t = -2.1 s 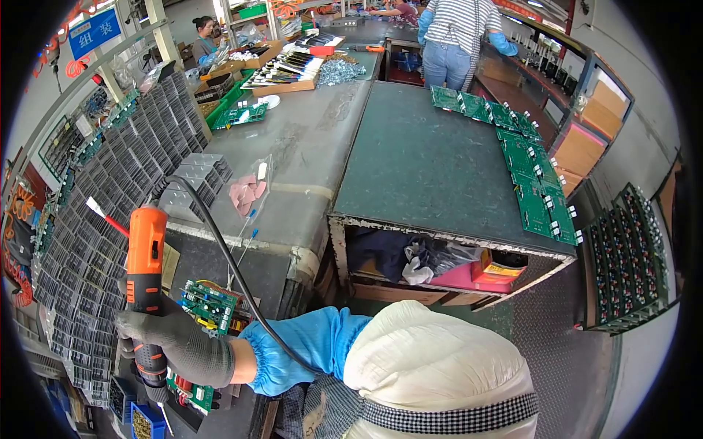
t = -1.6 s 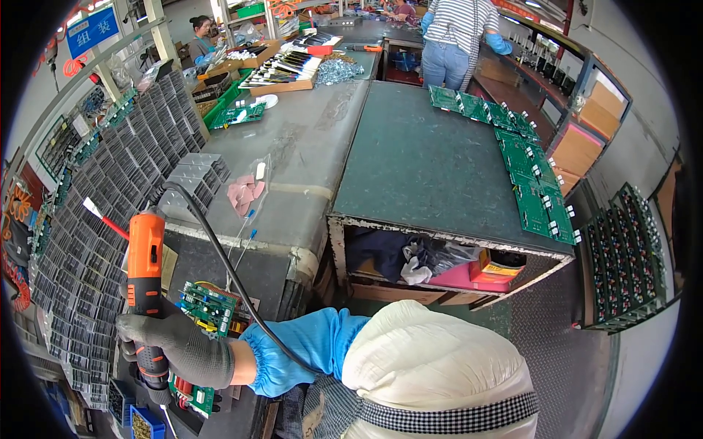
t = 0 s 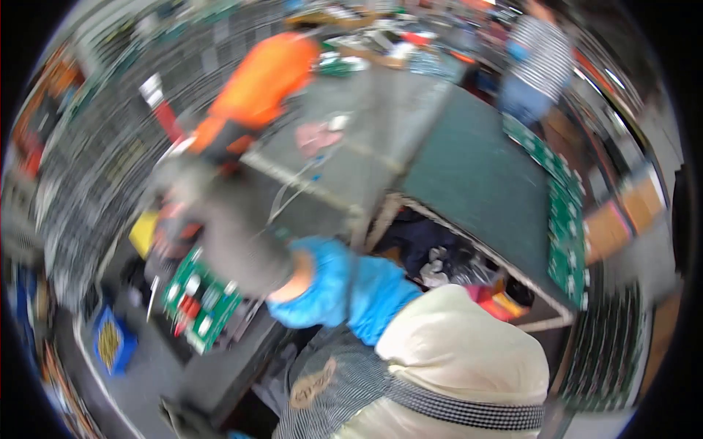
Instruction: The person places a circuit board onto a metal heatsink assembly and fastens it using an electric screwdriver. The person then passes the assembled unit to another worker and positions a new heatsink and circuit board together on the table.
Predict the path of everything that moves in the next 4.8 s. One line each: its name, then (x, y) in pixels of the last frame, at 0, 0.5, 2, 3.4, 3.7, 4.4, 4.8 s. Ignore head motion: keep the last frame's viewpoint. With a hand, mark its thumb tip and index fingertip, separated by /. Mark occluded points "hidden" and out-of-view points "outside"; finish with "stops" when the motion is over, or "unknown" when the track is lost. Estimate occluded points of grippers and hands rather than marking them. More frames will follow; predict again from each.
orange and black electric screwdriver: (225, 143) (135, 237) (111, 315) (391, 203) (390, 172) (384, 166) (384, 166)
assembled green circuit board and heatsink unit: (211, 294) (211, 294) (238, 272) (240, 256) (240, 256) (232, 257) (230, 267)
left hand: (170, 398)/(160, 394) (168, 398)/(156, 379) (227, 337)/(185, 307) (115, 339)/(112, 332) (83, 319)/(77, 312) (163, 359)/(171, 339) (177, 346)/(193, 318)
right hand: (189, 163)/(182, 170) (153, 199)/(135, 153) (144, 308)/(107, 234) (386, 178)/(369, 167) (390, 153)/(378, 148) (280, 204)/(280, 211) (299, 236)/(297, 244)

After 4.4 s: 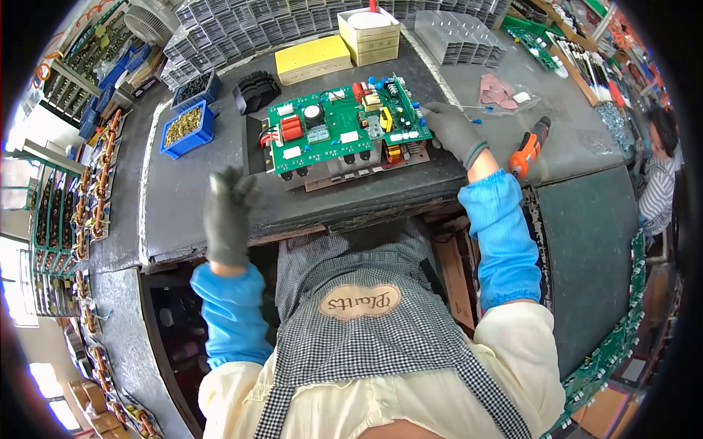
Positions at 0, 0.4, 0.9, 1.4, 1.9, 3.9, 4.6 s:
assembled green circuit board and heatsink unit: (341, 130) (334, 136) (295, 168) (291, 161) (302, 164) (302, 162) (317, 160)
left hand: (210, 173)/(231, 164) (232, 168)/(266, 158) (236, 81)/(257, 92) (355, 136)/(345, 89) (344, 136)/(337, 92) (341, 127)/(333, 89) (337, 129)/(332, 90)
right hand: (418, 112)/(413, 120) (420, 146)/(412, 154) (362, 294)/(327, 258) (293, 291)/(266, 253) (341, 253)/(347, 212) (302, 238)/(320, 186) (371, 208)/(391, 177)

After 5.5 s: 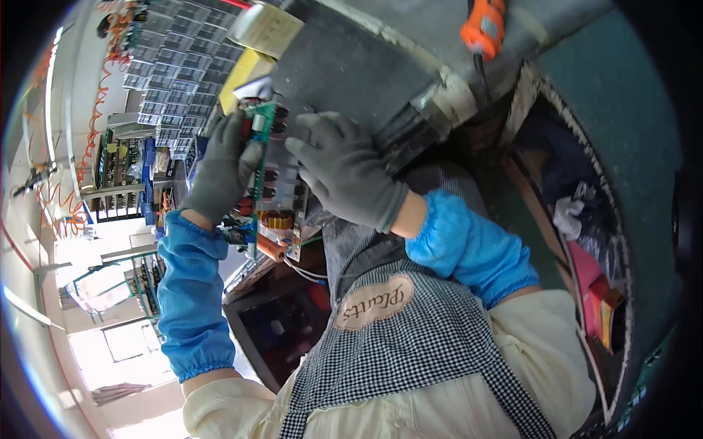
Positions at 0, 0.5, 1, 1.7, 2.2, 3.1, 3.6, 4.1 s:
assembled green circuit board and heatsink unit: (269, 176) (270, 177) (270, 177) (284, 162) (343, 70) hidden hidden hidden
left hand: (258, 147)/(241, 111) (187, 182)/(194, 166) (210, 221)/(219, 205) (217, 156)/(239, 132) (215, 93)/(262, 61) outside (241, 164)/(259, 152) (272, 189)/(268, 176)
right hand: (305, 169)/(295, 144) (309, 319)/(291, 288) (295, 274)/(292, 243) (346, 214)/(338, 206) (442, 177)/(450, 154) unknown

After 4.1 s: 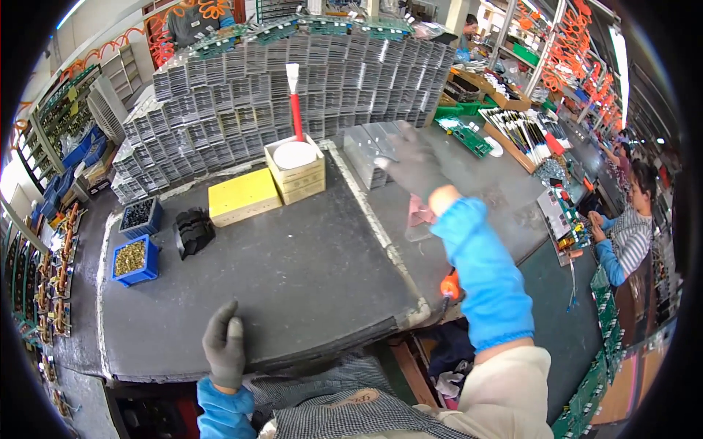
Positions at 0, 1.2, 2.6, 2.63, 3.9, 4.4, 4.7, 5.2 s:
silver aluminum heatsink: (379, 148) (249, 290) (268, 293) stops
circuit board with copper coils and wires: hidden hidden hidden hidden (84, 326) (149, 336) (162, 330) (156, 330)
left hand: (235, 322)/(232, 307) (232, 325)/(197, 298) (241, 349)/(202, 316) (221, 349)/(185, 319) (97, 324)/(91, 320) (170, 326)/(158, 305) (152, 337)/(147, 314) (160, 340)/(161, 333)
right hand: (383, 158)/(393, 138) (278, 305)/(261, 267) (331, 328)/(342, 289) (326, 335)/(336, 298) (234, 368)/(222, 359) (233, 380)/(223, 374) (232, 380)/(222, 373) (194, 357)/(184, 341)

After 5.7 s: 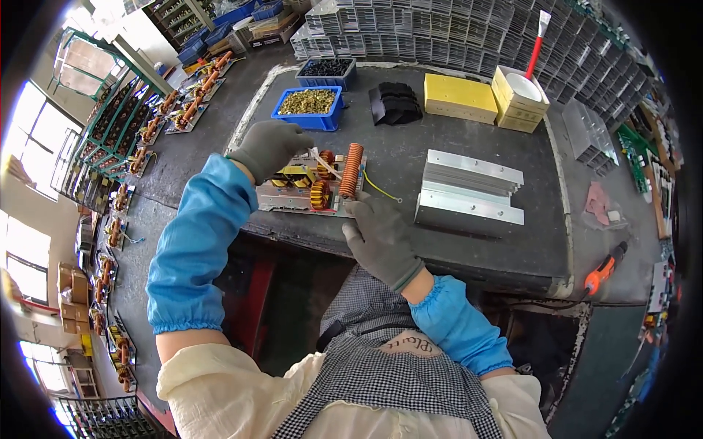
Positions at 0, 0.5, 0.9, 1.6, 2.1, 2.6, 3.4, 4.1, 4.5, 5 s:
left hand: (290, 151)/(304, 148) (261, 152)/(270, 150) (311, 185)/(314, 159) (325, 255)/(318, 207) (338, 240)/(347, 206) (353, 230)/(361, 225) (270, 168)/(262, 168) (293, 214)/(285, 189) (299, 207)/(280, 180) (311, 198)/(305, 175)
right hand: (349, 227)/(350, 209) (346, 232)/(349, 210) (347, 207)/(352, 202) (355, 203)/(359, 173) (351, 204)/(366, 168) (359, 199)/(368, 166) (387, 106)/(383, 97) (305, 195)/(309, 183) (313, 188)/(309, 173) (366, 182)/(354, 172)

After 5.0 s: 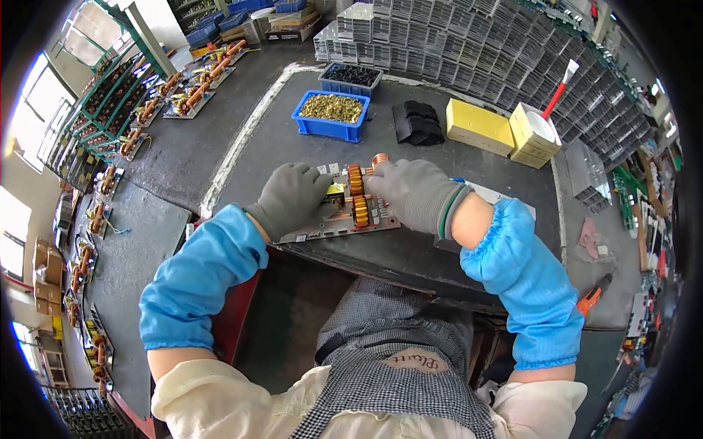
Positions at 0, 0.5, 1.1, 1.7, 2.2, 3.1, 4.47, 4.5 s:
circuit board with copper coils and wires: (341, 203) (334, 206) (345, 181) (589, 195) (537, 222) (521, 230) stops
left hand: (328, 209)/(324, 184) (320, 210)/(310, 188) (283, 215)/(284, 130) (394, 45)/(477, 64) (499, 185)/(491, 203) (471, 258)/(486, 226) (443, 243)/(478, 226) (443, 243)/(478, 226)
right hand: (392, 201)/(381, 189) (376, 200)/(361, 183) (419, 188)/(449, 98) (639, 240)/(625, 209) (585, 221)/(564, 223) (566, 229)/(544, 229) (565, 254)/(551, 238) (565, 253)/(551, 238)

